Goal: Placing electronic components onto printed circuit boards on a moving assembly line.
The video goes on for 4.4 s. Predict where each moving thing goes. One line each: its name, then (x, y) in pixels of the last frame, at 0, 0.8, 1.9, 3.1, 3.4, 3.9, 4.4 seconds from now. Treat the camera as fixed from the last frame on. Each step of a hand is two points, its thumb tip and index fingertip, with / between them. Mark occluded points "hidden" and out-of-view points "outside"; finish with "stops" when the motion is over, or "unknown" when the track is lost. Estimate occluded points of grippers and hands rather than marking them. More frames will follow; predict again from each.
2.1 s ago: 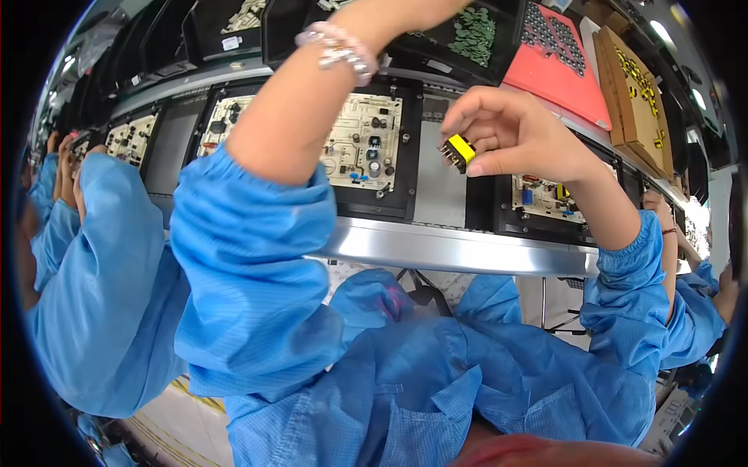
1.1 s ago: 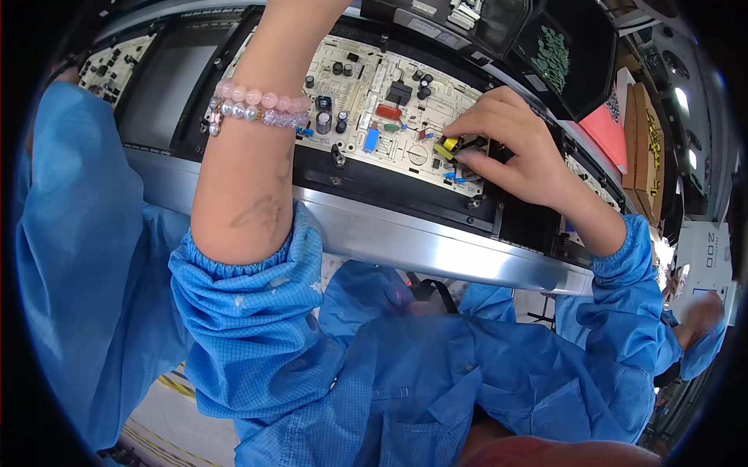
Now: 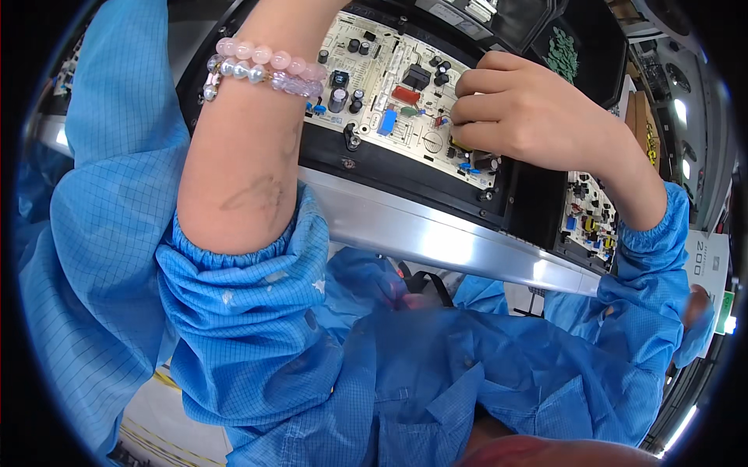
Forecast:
yellow and black transformer: (458, 145) (475, 138) stops
black carrier with circuit boards: (380, 91) (380, 91) (380, 91) (380, 91) (380, 91) (361, 79) (360, 73)
small finned metal heat sink: hidden hidden hidden hidden hidden (543, 245) (525, 220)
left hand: outside (230, 69)/(237, 59) (222, 60)/(231, 51) (257, 28)/(260, 22) (434, 201)/(443, 188) (466, 214)/(474, 204) (432, 185)/(438, 177)
right hand: (483, 141)/(462, 126) (587, 72)/(592, 73) (606, 100)/(604, 93) (619, 129)/(618, 114) (583, 156)/(580, 130) (546, 253)/(540, 239) (526, 233)/(518, 216)

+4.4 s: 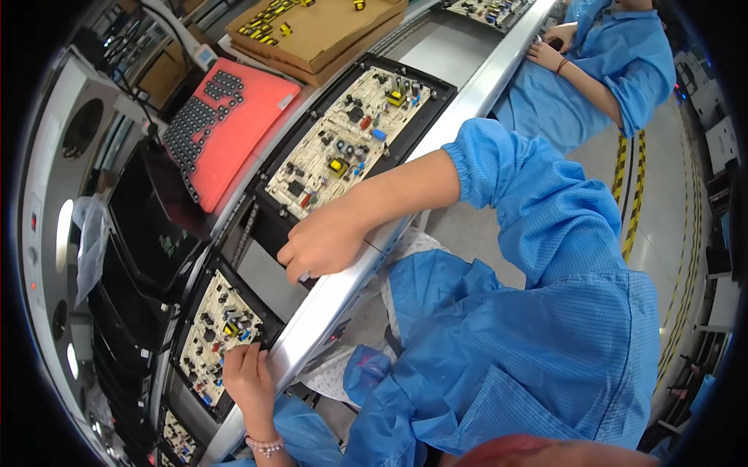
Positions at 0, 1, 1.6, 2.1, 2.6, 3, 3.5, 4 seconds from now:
small finned metal heat sink: (304, 277) (234, 289) (228, 308) (217, 330) (204, 340) (215, 341) (227, 347) (220, 351)
left hand: (261, 354)/(257, 348) (253, 339)/(244, 332) (156, 284)/(155, 277) (156, 284)/(158, 282) (147, 296)/(149, 293) (154, 322)/(154, 320) (170, 354)/(164, 343) (172, 354)/(165, 344)
right hand: (317, 278)/(301, 281) (245, 294)/(226, 289) (224, 311)/(216, 303) (219, 330)/(211, 328) (205, 336)/(202, 338) (216, 335)/(208, 340) (219, 340)/(213, 339) (211, 347)/(207, 349)

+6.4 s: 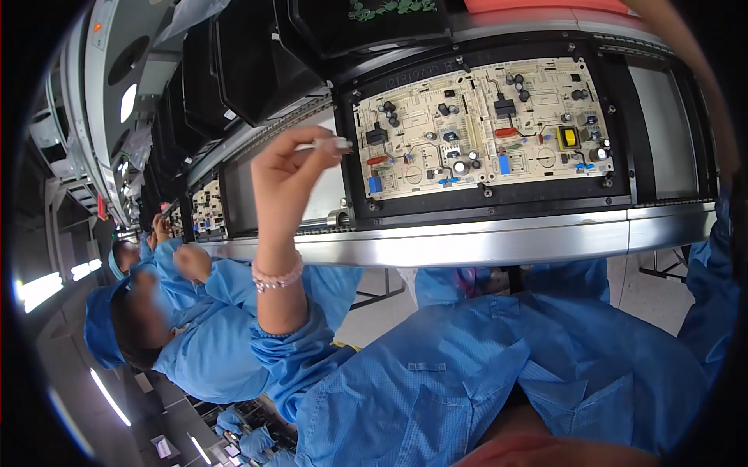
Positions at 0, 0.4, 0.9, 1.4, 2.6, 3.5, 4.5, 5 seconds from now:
yellow and black transformer: hidden hidden hidden (438, 75) (504, 121) (510, 118) (598, 127) (598, 127)
black carrier with circuit boards: (479, 128) (479, 128) (479, 128) (479, 128) (479, 128) (479, 128) (479, 128) (521, 94)
white plastic connector: (332, 144) (351, 132) (358, 123) (356, 137) (412, 131) (412, 131) (412, 131) hidden
left hand: (329, 147)/(329, 131) (343, 138)/(337, 138) (352, 125)/(346, 132) (349, 136)/(346, 139) (281, 78)/(288, 101) (282, 79)/(291, 95) (292, 144)/(272, 144) (285, 184)/(263, 183)
right hand: outside (529, 2)/outside (551, 19)/outside (449, 86)/(427, 66) (477, 152)/(443, 134) (479, 150)/(452, 134) (519, 157)/(482, 144) (418, 239)/(397, 208)

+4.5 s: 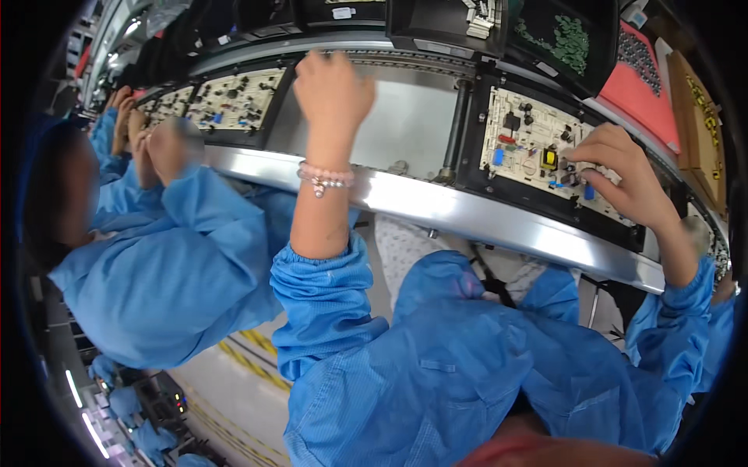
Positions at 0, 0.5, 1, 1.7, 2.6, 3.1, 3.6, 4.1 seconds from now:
black carrier with circuit boards: (573, 158) (577, 157) (635, 187) stops
black carrier with circuit boards: (234, 102) (232, 102) (236, 102) (329, 96) (440, 109) stops
left hand: (361, 77)/(340, 65) (305, 116)/(282, 104) (312, 120)/(292, 113) (423, 123)/(400, 123) (464, 28)/(452, 25) (450, 30)/(446, 23) (450, 23)/(445, 19) (385, 63)/(382, 57)
right hand: (589, 181)/(574, 160) (462, 220)/(453, 184) (533, 223)/(543, 203) (538, 209)/(546, 200) (649, 81)/(644, 76) (580, 65)/(581, 52) (618, 93)/(617, 87) (614, 88)/(615, 85)

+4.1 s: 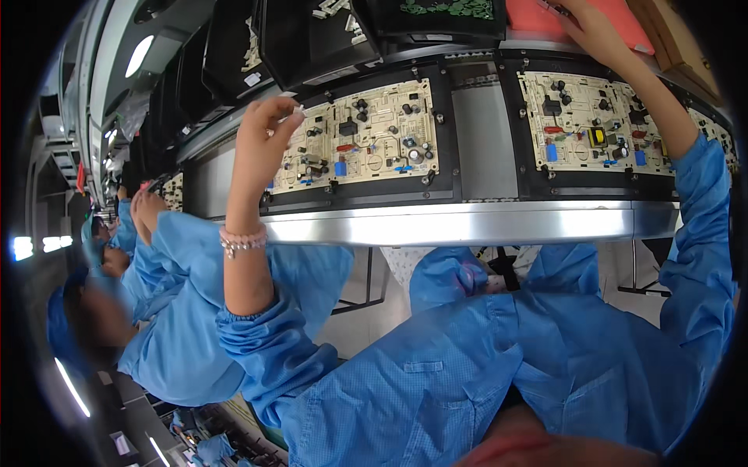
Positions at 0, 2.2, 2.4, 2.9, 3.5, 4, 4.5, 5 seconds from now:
small finned metal heat sink: (554, 9) (538, 44) (538, 55) (488, 81) hidden hidden hidden hidden
left hand: (295, 113)/(293, 106) (323, 123)/(310, 131) (325, 123)/(313, 131) (327, 125)/(318, 123) (436, 24)/(436, 21) (424, 9)/(432, 6) outside/(410, 1) outside
right hand: (552, 11)/(555, 7) (535, 59)/(519, 21) (541, 80)/(546, 45) (497, 91)/(479, 76) (425, 109)/(409, 110) (407, 117)/(400, 113) (392, 127)/(389, 126) (383, 132)/(382, 128)

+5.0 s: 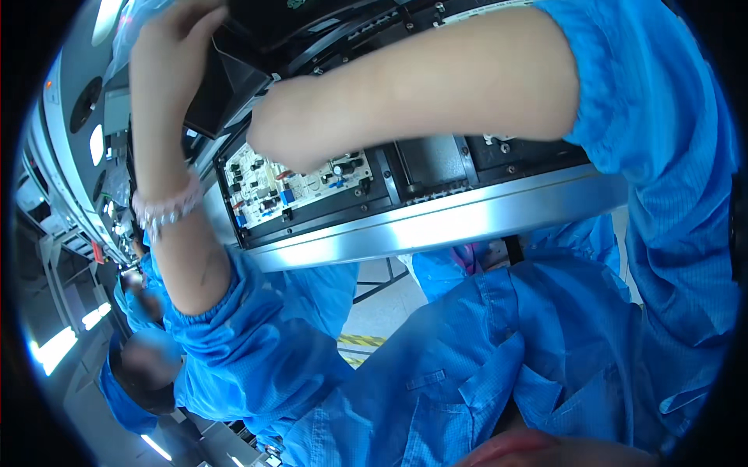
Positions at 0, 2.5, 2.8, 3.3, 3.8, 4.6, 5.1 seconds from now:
yellow and black transformer: hidden hidden hidden hidden outside (333, 107) (298, 179)
left hand: (203, 23)/(201, 10) (272, 200)/(272, 193) (271, 194)/(267, 187) (207, 150)/(198, 142) (251, 51)/(244, 38) (192, 121)/(189, 104) (182, 135)/(177, 119)

